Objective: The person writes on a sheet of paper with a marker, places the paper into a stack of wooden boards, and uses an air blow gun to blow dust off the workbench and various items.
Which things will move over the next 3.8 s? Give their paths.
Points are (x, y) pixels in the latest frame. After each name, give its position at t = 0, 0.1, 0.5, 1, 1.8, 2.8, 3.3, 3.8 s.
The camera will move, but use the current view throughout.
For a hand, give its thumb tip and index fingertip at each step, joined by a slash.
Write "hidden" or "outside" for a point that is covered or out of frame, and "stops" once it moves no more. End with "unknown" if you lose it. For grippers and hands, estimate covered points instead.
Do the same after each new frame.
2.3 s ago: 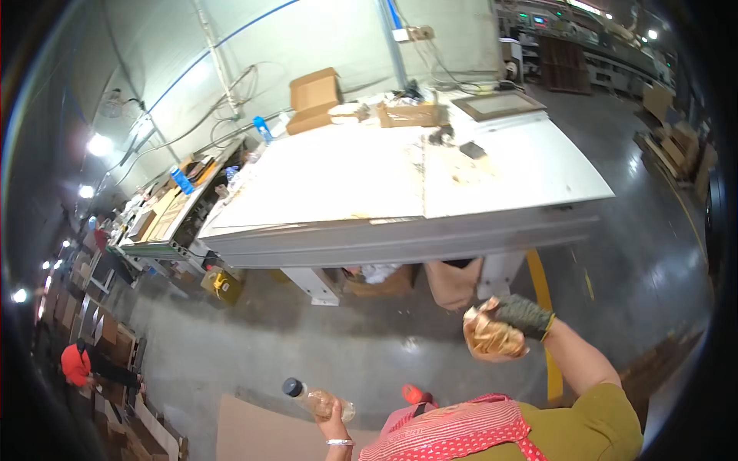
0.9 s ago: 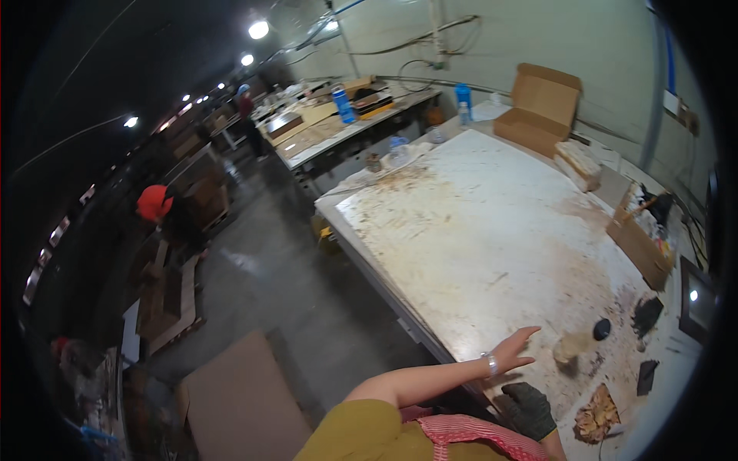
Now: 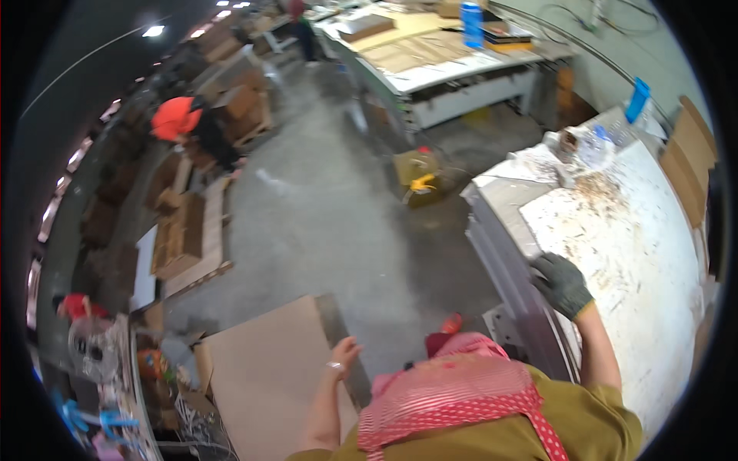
printed paper sheet: (652, 119) (652, 119) (652, 119) (652, 119) (652, 119) (643, 115) (620, 60) hidden
left hand: (361, 347)/(354, 338) (326, 354)/(321, 350) (324, 298)/(322, 299) (477, 112)/(479, 114) (614, 116)/(614, 118) (647, 107)/(646, 109) (605, 87)/(606, 85) (601, 34)/(608, 39)
right hand: (537, 281)/(535, 264) (513, 251)/(512, 235) (474, 190)/(474, 181) (507, 174)/(515, 167) (426, 310)/(422, 328) (425, 234)/(424, 251) (394, 220)/(399, 229) (403, 266)/(399, 275)

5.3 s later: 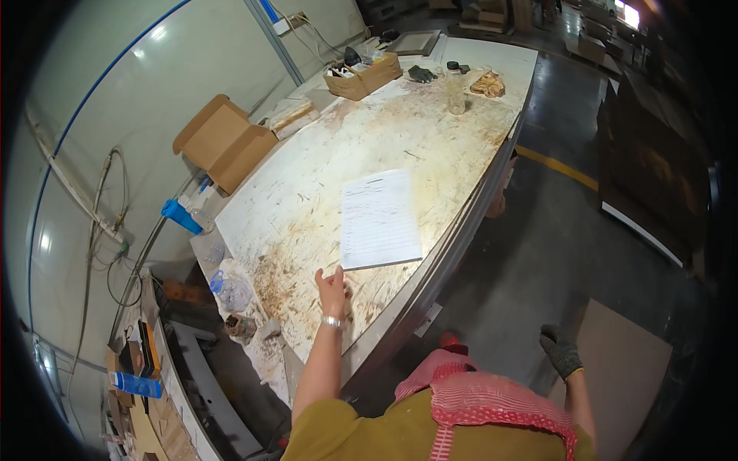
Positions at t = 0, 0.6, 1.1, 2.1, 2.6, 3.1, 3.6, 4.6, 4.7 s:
printed paper sheet: (379, 219) (397, 175) (385, 176) (386, 170) stops
cardboard box of supplies: (363, 75) (363, 75) (366, 78) (369, 117) (375, 111) (375, 103) stops
smartphone in tan case: hidden hidden hidden hidden (348, 117) (351, 116) (360, 113) (329, 67) (327, 68)
white cloth: (341, 69) (341, 69) (341, 69) (341, 69) (341, 69) (341, 69) (341, 69) (349, 120) (348, 117)
white work gloves with blue cuffs: hidden hidden hidden (370, 98) (372, 97) (367, 79) stops
left hand: (335, 270)/(327, 269) (424, 210)/(415, 194) (420, 216)/(406, 207) (402, 221)/(392, 218) (345, 124)/(338, 116) (348, 119)/(344, 111) (355, 107)/(357, 104) (321, 75)/(318, 65) (320, 76)/(318, 65)
right hand: (544, 339)/(546, 328) (492, 166)/(489, 159) (399, 53)/(395, 51) (378, 118)/(377, 120) (386, 90)/(375, 94) (395, 79)/(384, 79) (389, 102)/(374, 105) (368, 126)/(365, 125) (369, 119)/(368, 119)

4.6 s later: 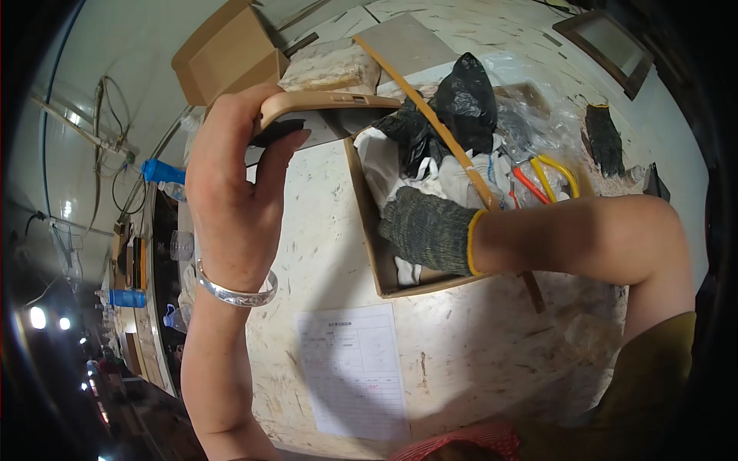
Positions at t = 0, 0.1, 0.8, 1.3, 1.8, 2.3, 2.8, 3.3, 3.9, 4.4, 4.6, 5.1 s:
cardboard box of supplies: (461, 202) (461, 202) (461, 202) (461, 202) (461, 202) (477, 188) (487, 191) (481, 207) (482, 213) (488, 214) (478, 209) (476, 212)
smartphone in tan case: (326, 113) (310, 125) (321, 157) (364, 182) (388, 182) stops
thin wooden stick: (455, 156) (456, 150) (366, 96) (435, 116) (494, 155) (440, 152) (441, 159) (441, 159) (379, 160) (442, 85) stops
white cloth: (398, 184) (398, 182) (437, 170) (407, 203) (409, 250) stops
clear plastic bag: (525, 115) (525, 115) (525, 115) (525, 115) (525, 115) (525, 115) (525, 115) (525, 115) (525, 115) (506, 157) (480, 191) (510, 165)
white work gloves with blue cuffs: (473, 179) (473, 179) hidden hidden (495, 163) (463, 190) (469, 180) (449, 207) (457, 195) (506, 267) stops
black marker: hidden hidden hidden hidden hidden hidden hidden hidden hidden hidden (510, 172) (513, 155)
left hand: (290, 135)/(275, 101) (282, 144)/(266, 113) (323, 144)/(296, 112) (360, 189)/(350, 156) (552, 240)/(558, 200) (463, 263)/(483, 243) (518, 251)/(536, 247) (453, 271)/(474, 253) (439, 256)/(459, 225) (491, 204)/(513, 188) (447, 249)/(453, 240) (529, 173)/(524, 162)
right hand: (412, 252)/(410, 241) (419, 246)/(423, 238) (483, 128)/(462, 100) (478, 211)/(450, 191) (585, 184)/(583, 143) (581, 207)/(580, 167) (585, 221)/(585, 176) (587, 239)/(585, 195) (585, 246)/(583, 199) (581, 245)/(583, 201) stops

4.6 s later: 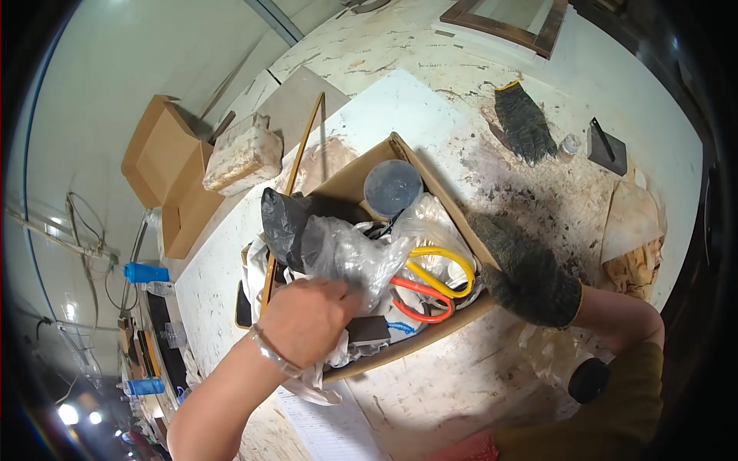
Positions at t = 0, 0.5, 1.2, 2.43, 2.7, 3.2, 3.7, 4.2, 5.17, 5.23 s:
printed paper sheet: (329, 424) (329, 424) (329, 424) (329, 424) (329, 424) (329, 424) (331, 420) (339, 409) (336, 415) (336, 415)
cardboard box of supplies: (375, 265) (371, 270) (387, 256) (336, 335) stops
clear plastic bag: (357, 256) (362, 241) stops
black marker: (387, 225) (368, 217) (329, 200) outside outside outside (373, 454) (369, 456) (364, 460) outside
black marker cap: hidden hidden hidden outside outside (322, 457) (327, 454) (351, 451) stops
left hand: (337, 318)/(346, 307) (401, 223)/(394, 212) (297, 190)/(288, 179) outside outside outside (332, 458)/(329, 448) (349, 452)/(348, 450) stops
right hand: (489, 271)/(479, 227) (490, 272)/(481, 226) (483, 267)/(480, 211) outside outside outside (372, 454)/(371, 440) (360, 455)/(362, 446) (354, 460)/(357, 447) outside/(358, 451)

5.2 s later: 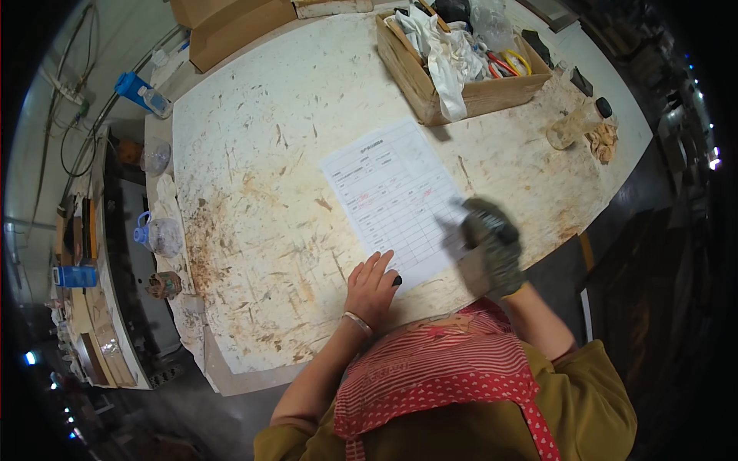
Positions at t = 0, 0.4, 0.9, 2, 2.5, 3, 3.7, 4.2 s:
printed paper sheet: (395, 201) (395, 201) (395, 201) (395, 201) (403, 201) (403, 201) (403, 201) (347, 196)
black marker: (484, 218) hidden hidden (504, 212) (503, 220) (503, 221) (501, 220) (507, 218)
black marker cap: (397, 280) (315, 249) (330, 253) (350, 280) (381, 294) hidden hidden (330, 291)
left hand: (391, 285)/(393, 275) (326, 252)/(322, 238) (342, 256)/(337, 241) (363, 271)/(361, 266) (393, 292)/(390, 276) (399, 292)/(396, 277) (398, 289)/(396, 277) (345, 277)/(347, 274)

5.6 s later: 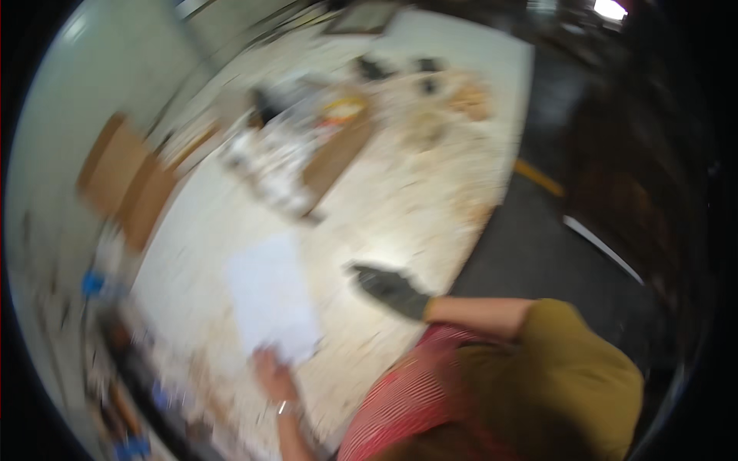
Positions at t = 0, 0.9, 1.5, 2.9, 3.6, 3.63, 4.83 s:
printed paper sheet: (272, 300) (321, 314) stops
black marker: (375, 274) (342, 254) (338, 308) (356, 323) (356, 328) (357, 328) (362, 321)
left hand: (286, 364)/(274, 348) (352, 342)/(336, 328) (349, 346)/(336, 331) (343, 352)/(320, 336) stops
right hand: (365, 285)/(351, 272) (335, 267)/(328, 252) (334, 313)/(331, 306) (351, 333)/(347, 324) (353, 334)/(349, 327) (354, 335)/(349, 328) (361, 329)/(352, 322)

